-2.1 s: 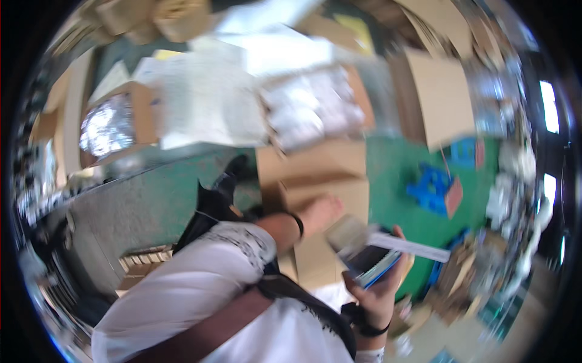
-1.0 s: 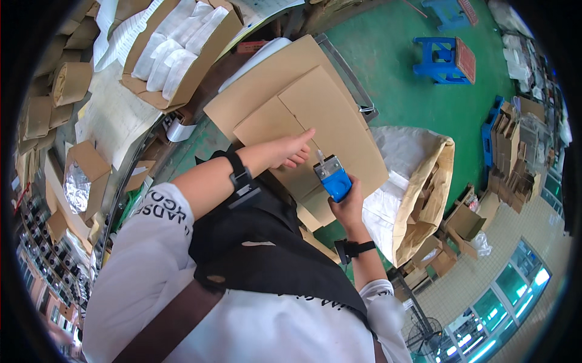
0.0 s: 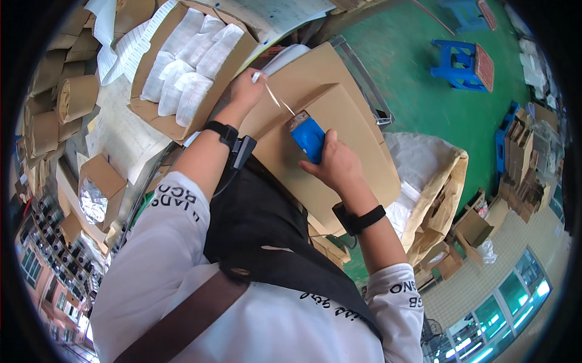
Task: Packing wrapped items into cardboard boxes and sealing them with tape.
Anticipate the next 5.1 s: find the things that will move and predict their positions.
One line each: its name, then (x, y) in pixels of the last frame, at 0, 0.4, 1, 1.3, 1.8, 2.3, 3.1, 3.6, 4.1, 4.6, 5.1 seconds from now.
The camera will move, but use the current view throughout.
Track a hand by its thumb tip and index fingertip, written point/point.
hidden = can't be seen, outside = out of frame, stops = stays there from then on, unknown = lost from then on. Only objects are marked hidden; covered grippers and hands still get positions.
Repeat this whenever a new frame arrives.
blue tape dispenser: (307, 136) (306, 140) (310, 139) (311, 139) (308, 137) (308, 139) (312, 146) stops
left hand: (268, 80)/(263, 79) (292, 111)/(288, 110) (239, 129)/(238, 131) (207, 137)/(208, 141) (223, 128)/(226, 135) (282, 98)/(290, 100) (283, 91)/(282, 113) (374, 198)/(380, 186) (425, 242)/(428, 241) (381, 280)/(379, 269) (261, 113)/(260, 110)
right hand: (305, 165)/(331, 146) (301, 172)/(331, 149) (302, 171)/(331, 147) (309, 169)/(336, 147) (308, 168)/(335, 146) (306, 169)/(334, 146) (321, 158)/(327, 161) (373, 209)/(408, 191) (421, 255)/(439, 241) (387, 291)/(384, 287) (339, 160)/(348, 144)

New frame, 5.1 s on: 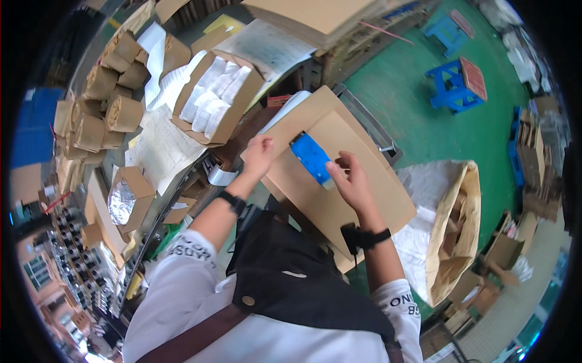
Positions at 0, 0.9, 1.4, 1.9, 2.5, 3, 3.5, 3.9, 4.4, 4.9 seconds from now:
blue tape dispenser: (311, 158) (315, 157) (340, 191) (360, 212) (382, 235) (386, 250) (403, 272) (336, 123) (274, 34) hidden
left hand: (272, 141)/(272, 141) (304, 147)/(309, 134) (319, 137)/(317, 137) (358, 179)/(362, 155) (346, 167)/(355, 146) (351, 241)/(363, 230) (373, 259)/(368, 250) (333, 136)/(324, 123) (308, 66)/(295, 44) (322, 144)/(318, 155)
right hand: (336, 165)/(344, 154) (328, 158)/(334, 178) (354, 191)/(357, 208) (371, 213)/(371, 227) (378, 232)/(379, 241) (374, 242)/(373, 247) (399, 272)/(393, 270) (380, 234)/(387, 221) (378, 247)/(377, 245) (355, 232)/(346, 222)

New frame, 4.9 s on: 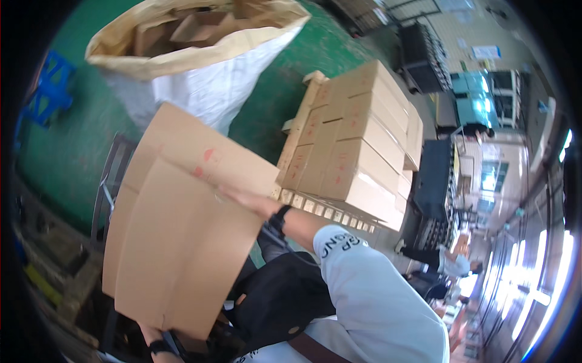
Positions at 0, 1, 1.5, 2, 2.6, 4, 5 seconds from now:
brown cardboard box: (186, 250) (233, 256) (319, 265) (367, 266) (390, 243) (397, 195) (392, 191)
left hand: (148, 256)/(161, 248) (200, 178)/(214, 179) (264, 216)/(272, 213) (314, 277)/(317, 272) (361, 255)/(363, 253) (365, 217)/(360, 214) (362, 220)/(354, 222)
right hand: (223, 189)/(216, 194) (270, 224)/(261, 235) (358, 223)/(343, 231) (401, 243)/(390, 246) unknown

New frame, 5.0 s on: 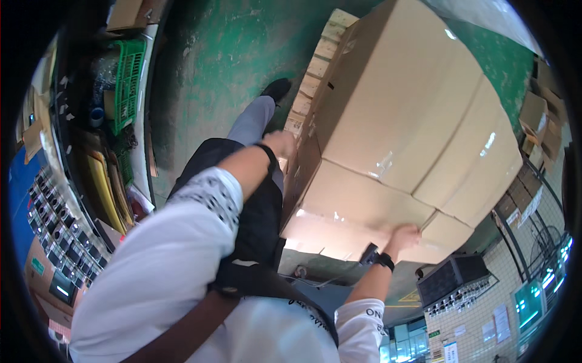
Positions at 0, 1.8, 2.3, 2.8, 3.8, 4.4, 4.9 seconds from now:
right hand: (414, 224)/(415, 232) outside unknown

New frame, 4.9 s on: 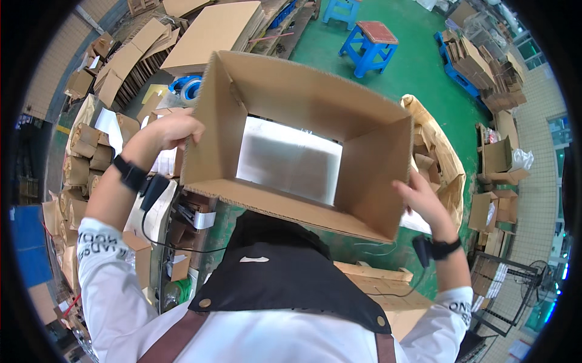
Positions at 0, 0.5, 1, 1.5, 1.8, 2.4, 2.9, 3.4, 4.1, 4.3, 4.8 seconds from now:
blue tape dispenser: (186, 88) (186, 88) (186, 88) (186, 88) (186, 88) (184, 87) (239, 70) (315, 146) (275, 134) (245, 127) (258, 128)
brown cardboard box with red marking: (296, 150) (291, 151) (296, 165) (288, 146) (283, 146) (289, 146) (285, 145) (274, 146) (274, 146) (274, 146) (283, 146)
left hand: (201, 137)/(211, 128) (261, 174)/(284, 145) (296, 203)/(315, 203) (277, 151)/(280, 134) (255, 126)/(251, 111) (276, 126)/(265, 116) (260, 131)/(250, 119) (270, 126)/(264, 120) (252, 127)/(251, 131) (233, 130)/(232, 133) (251, 115)/(248, 129)
right hand: (395, 186)/(391, 173) (330, 192)/(346, 149) (332, 158)/(335, 135) (318, 162)/(314, 137) (352, 164)/(358, 143) (210, 81)/(214, 71) (273, 73)/(276, 59) (338, 163)/(334, 140) (294, 154)/(293, 119) (259, 146)/(258, 116) (267, 126)/(276, 141)

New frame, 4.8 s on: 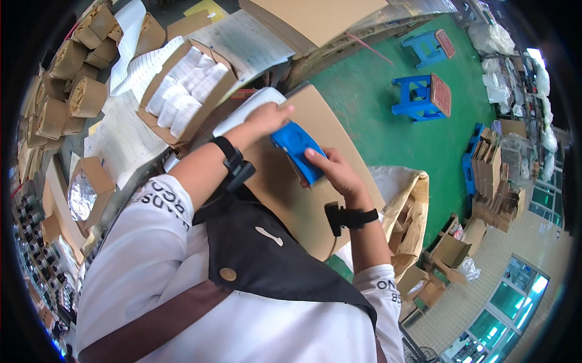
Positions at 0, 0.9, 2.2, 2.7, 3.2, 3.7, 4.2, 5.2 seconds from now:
blue tape dispenser: (298, 152) (382, 274) (339, 246) (345, 241) (114, 159) (116, 149) (116, 149) hidden
brown cardboard box with red marking: (305, 172) (308, 178) (300, 174) (273, 218) (285, 174) (286, 164) (286, 164) (312, 181)
slotted cardboard divider strip: outside outside outside outside outside outside outside (256, 107)
plain rectangular cardboard sheet: (318, 15) (318, 15) (318, 15) (318, 15) (318, 15) outside outside (306, 184)
left hand: (290, 111)/(275, 116) (277, 96)/(259, 98) (233, 104)/(249, 101) (331, 265)/(326, 233) (129, 172)/(114, 164) outside outside (256, 65)/(267, 51)
right hand: (309, 157)/(303, 168) (390, 284)/(381, 281) (341, 245)/(339, 249) (333, 276)/(337, 246) (347, 255)/(341, 234) (275, 42)/(301, 6) (293, 37)/(313, 10) (339, 232)/(369, 223)

